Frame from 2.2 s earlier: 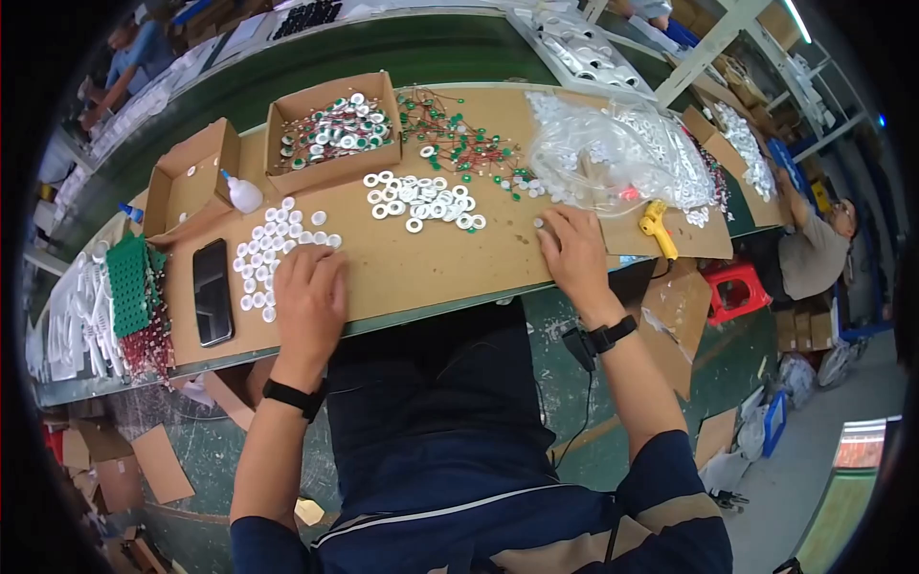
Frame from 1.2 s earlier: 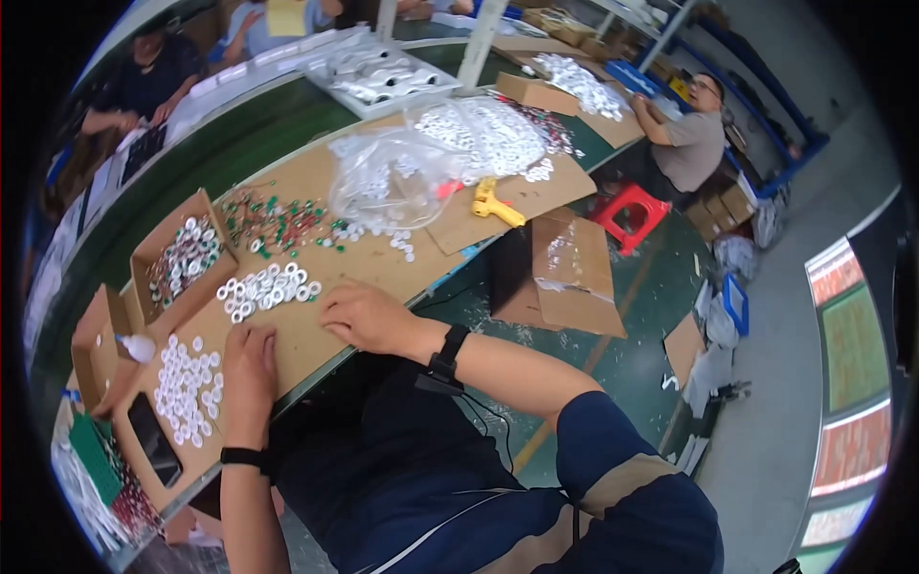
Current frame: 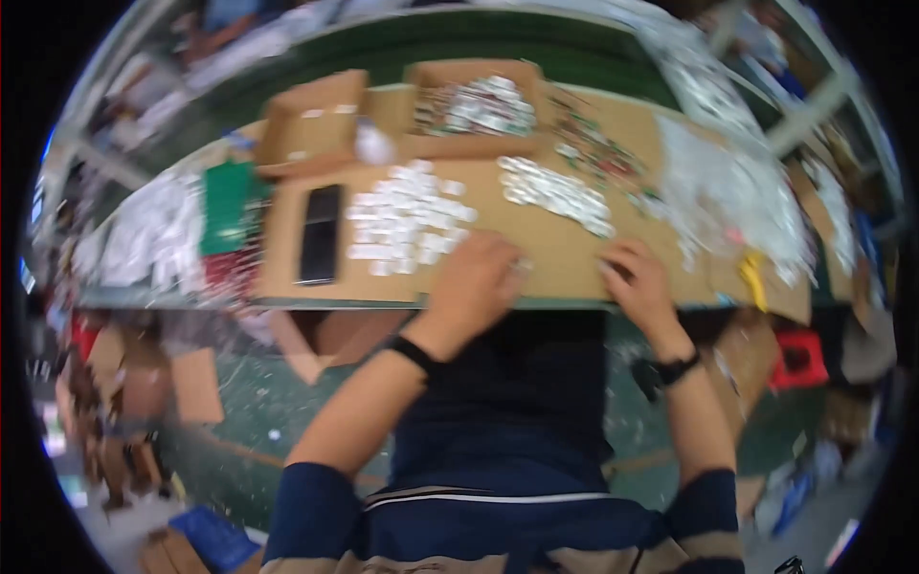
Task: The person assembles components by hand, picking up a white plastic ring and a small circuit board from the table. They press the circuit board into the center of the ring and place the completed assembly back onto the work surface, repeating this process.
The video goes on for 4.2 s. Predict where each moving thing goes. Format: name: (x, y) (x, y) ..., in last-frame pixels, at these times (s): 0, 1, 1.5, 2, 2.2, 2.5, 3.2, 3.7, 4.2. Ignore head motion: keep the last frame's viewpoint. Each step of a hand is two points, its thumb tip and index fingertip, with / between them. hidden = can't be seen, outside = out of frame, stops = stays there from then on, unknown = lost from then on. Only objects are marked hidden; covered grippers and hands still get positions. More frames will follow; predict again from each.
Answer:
small translucent round disc: hidden (582, 263) (530, 266) (529, 267) (529, 265) (530, 265) (529, 268) hidden hidden
left hand: (517, 274)/(516, 259) (518, 276)/(529, 245) (515, 275)/(529, 235) (516, 277)/(531, 238) (517, 276)/(532, 237) (520, 273)/(533, 236) (521, 274)/(534, 239) (523, 277)/(529, 265) (464, 238)/(466, 229)
right hand: (605, 267)/(605, 255) (585, 270)/(579, 258) (534, 272)/(528, 257) (537, 273)/(531, 260) (538, 272)/(532, 258) (540, 271)/(534, 259) (546, 280)/(532, 268) (571, 282)/(562, 269) (686, 275)/(688, 266)

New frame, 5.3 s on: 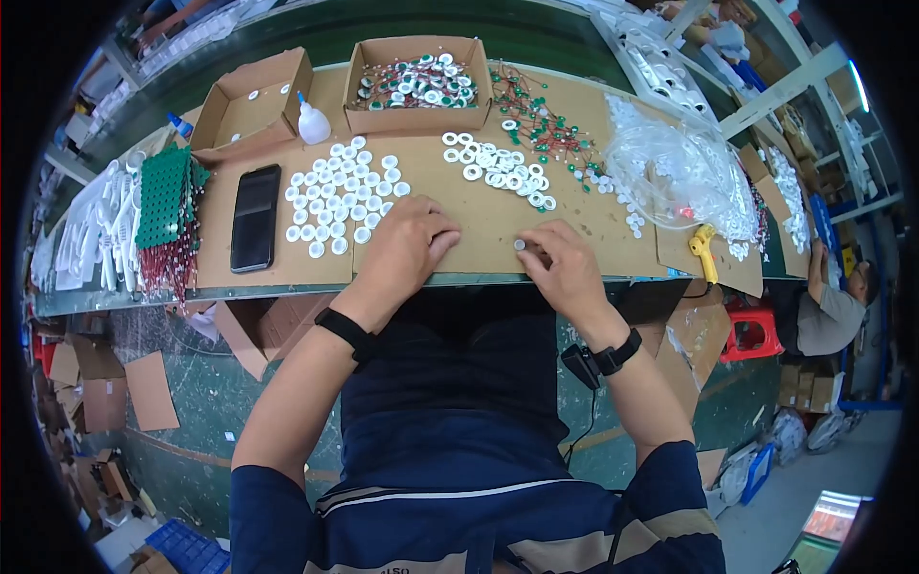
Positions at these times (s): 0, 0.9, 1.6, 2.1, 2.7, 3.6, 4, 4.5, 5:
small translucent round disc: (520, 245) (465, 241) (453, 243) (454, 240) hidden hidden hidden hidden hidden
left hand: (453, 243)/(453, 235) (446, 250)/(459, 214) (451, 250)/(457, 207) (449, 249)/(457, 209) (448, 249)/(457, 211) (415, 216)/(419, 205) (481, 192)/(485, 180) (466, 202)/(465, 188) (472, 218)/(470, 207)
right hand: (522, 254)/(521, 238) (471, 247)/(463, 232) (465, 246)/(454, 234) (462, 246)/(455, 231) (461, 250)/(452, 234) (604, 200)/(600, 187) (581, 234)/(578, 225) (521, 242)/(516, 231) (525, 244)/(522, 234)

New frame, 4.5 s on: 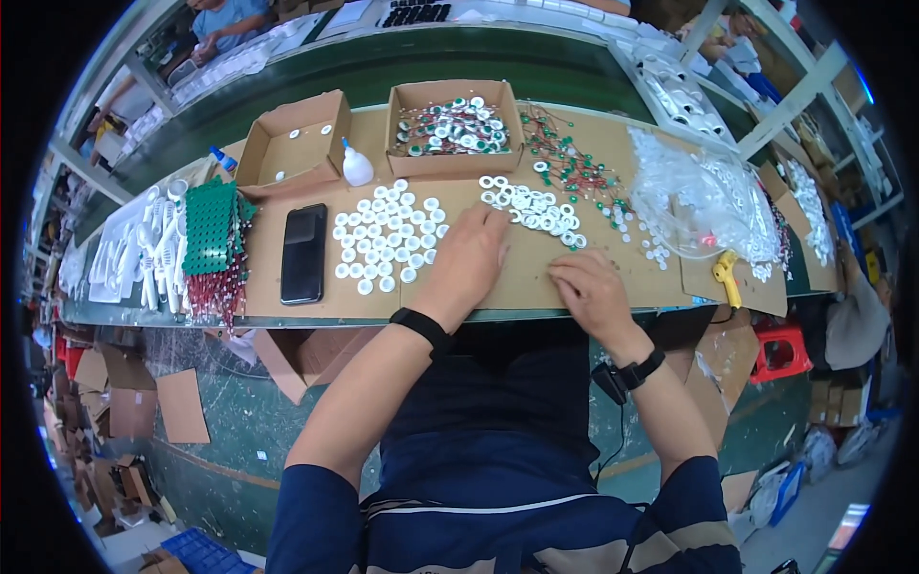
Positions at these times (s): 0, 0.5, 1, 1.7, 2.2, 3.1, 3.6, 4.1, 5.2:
small translucent round disc: hidden hidden hidden (555, 275) (543, 279) (510, 278) (508, 282) hidden hidden
left hand: (505, 242)/(504, 229) (511, 257)/(509, 247) (529, 261)/(533, 253) (496, 269)/(502, 262) (502, 287)/(513, 258) (499, 283)/(512, 254) (504, 288)/(513, 268) (511, 245)/(517, 232) (511, 284)/(518, 267)
right hand: (557, 279)/(552, 269) (561, 281)/(558, 272) (557, 280)/(554, 271) (559, 283)/(553, 268) (543, 289)/(544, 275) (517, 289)/(516, 273) (532, 290)/(527, 276) (577, 275)/(579, 270) (552, 281)/(551, 271)

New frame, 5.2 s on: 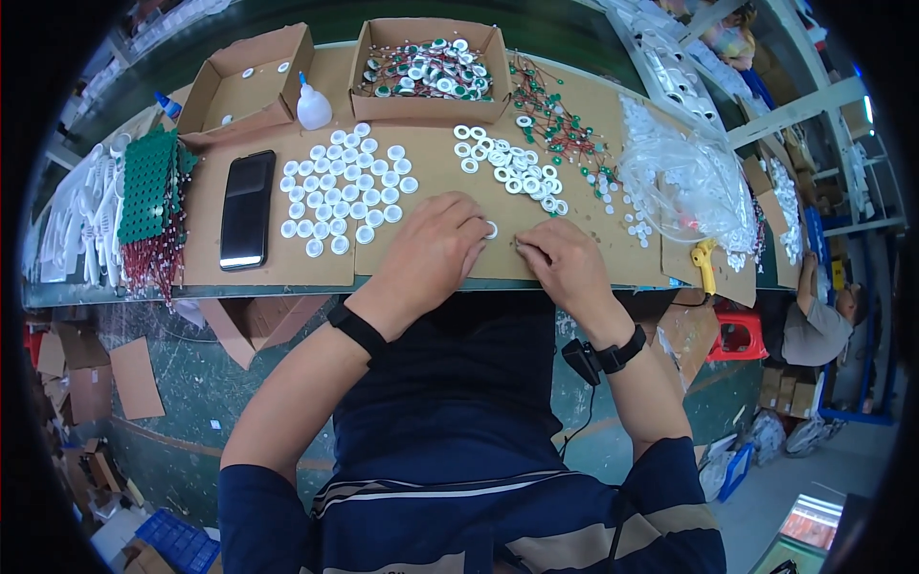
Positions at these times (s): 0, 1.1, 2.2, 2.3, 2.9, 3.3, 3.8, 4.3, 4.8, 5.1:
left hand: (479, 246)/(487, 228) (473, 243)/(479, 220) (474, 243)/(479, 226) (474, 243)/(479, 227) (471, 239)/(475, 224) (465, 242)/(469, 227) (468, 244)/(473, 231) (474, 246)/(479, 234) stops
right hand: (523, 246)/(522, 235) (492, 244)/(489, 227) (496, 243)/(492, 231) (496, 243)/(493, 230) (492, 238)/(492, 225) (485, 248)/(484, 230) (488, 255)/(490, 236) (499, 255)/(499, 237) (507, 254)/(498, 239) (507, 253)/(498, 239)

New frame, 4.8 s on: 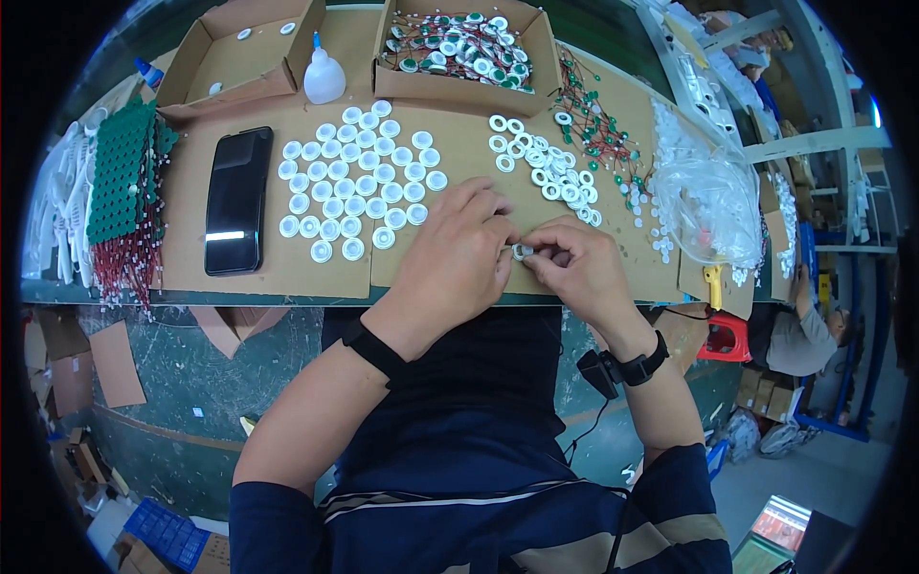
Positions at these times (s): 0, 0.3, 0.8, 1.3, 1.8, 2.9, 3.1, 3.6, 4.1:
white plastic ring: (504, 162) (504, 162) (504, 162) (504, 162) (504, 162) (498, 144) (493, 189) (492, 212) (491, 239)
left hand: (498, 252)/(507, 238) (498, 253)/(508, 239) (499, 251)/(507, 238) (500, 251)/(508, 237) (498, 250)/(507, 236) (491, 193)/(497, 175) (475, 211)/(479, 195) (488, 254)/(491, 245) (470, 246)/(479, 234)
right hand: (531, 260)/(523, 243) (530, 259)/(523, 244) (530, 258)/(521, 241) (529, 257)/(520, 242) (532, 263)/(525, 253) (600, 247)/(604, 242) (556, 269)/(558, 261) (563, 257)/(563, 243) (554, 251)/(554, 239)

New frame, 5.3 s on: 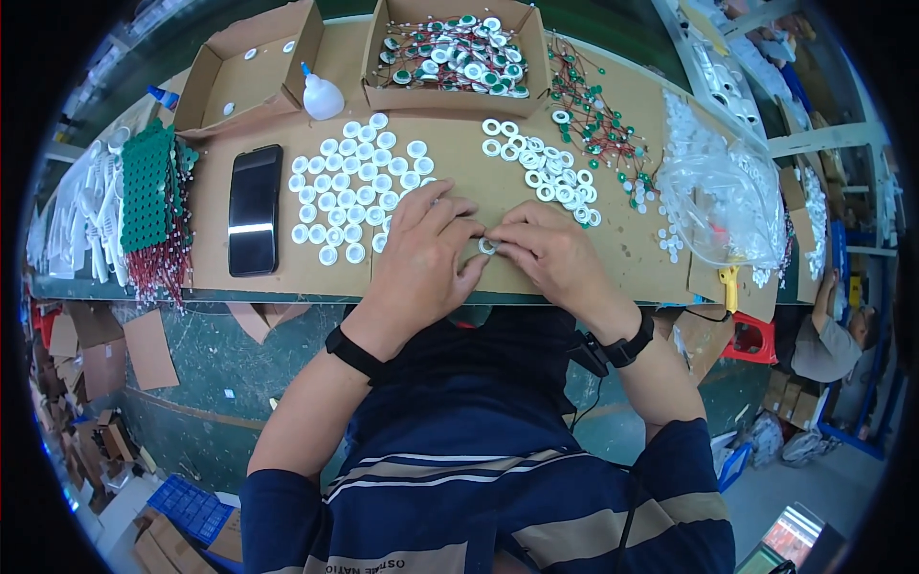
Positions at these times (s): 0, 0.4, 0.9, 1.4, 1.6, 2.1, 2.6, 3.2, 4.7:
white plastic ring: hidden hidden hidden hidden hidden hidden (516, 183) (499, 230) (487, 248)
left hand: (473, 259)/(478, 233) (471, 257)/(480, 234) (472, 254)/(479, 242) (479, 255)/(483, 241) (479, 262)/(488, 247) (454, 219)/(467, 204) (502, 208)/(507, 192) (486, 244)/(489, 233) (482, 261)/(492, 236)
right hand: (499, 252)/(492, 233) (495, 256)/(496, 239) (496, 255)/(496, 240) (506, 252)/(505, 237) (530, 242)/(529, 226) (635, 216)/(639, 210) (634, 212)/(638, 200) (634, 214)/(634, 203) (573, 250)/(574, 226)

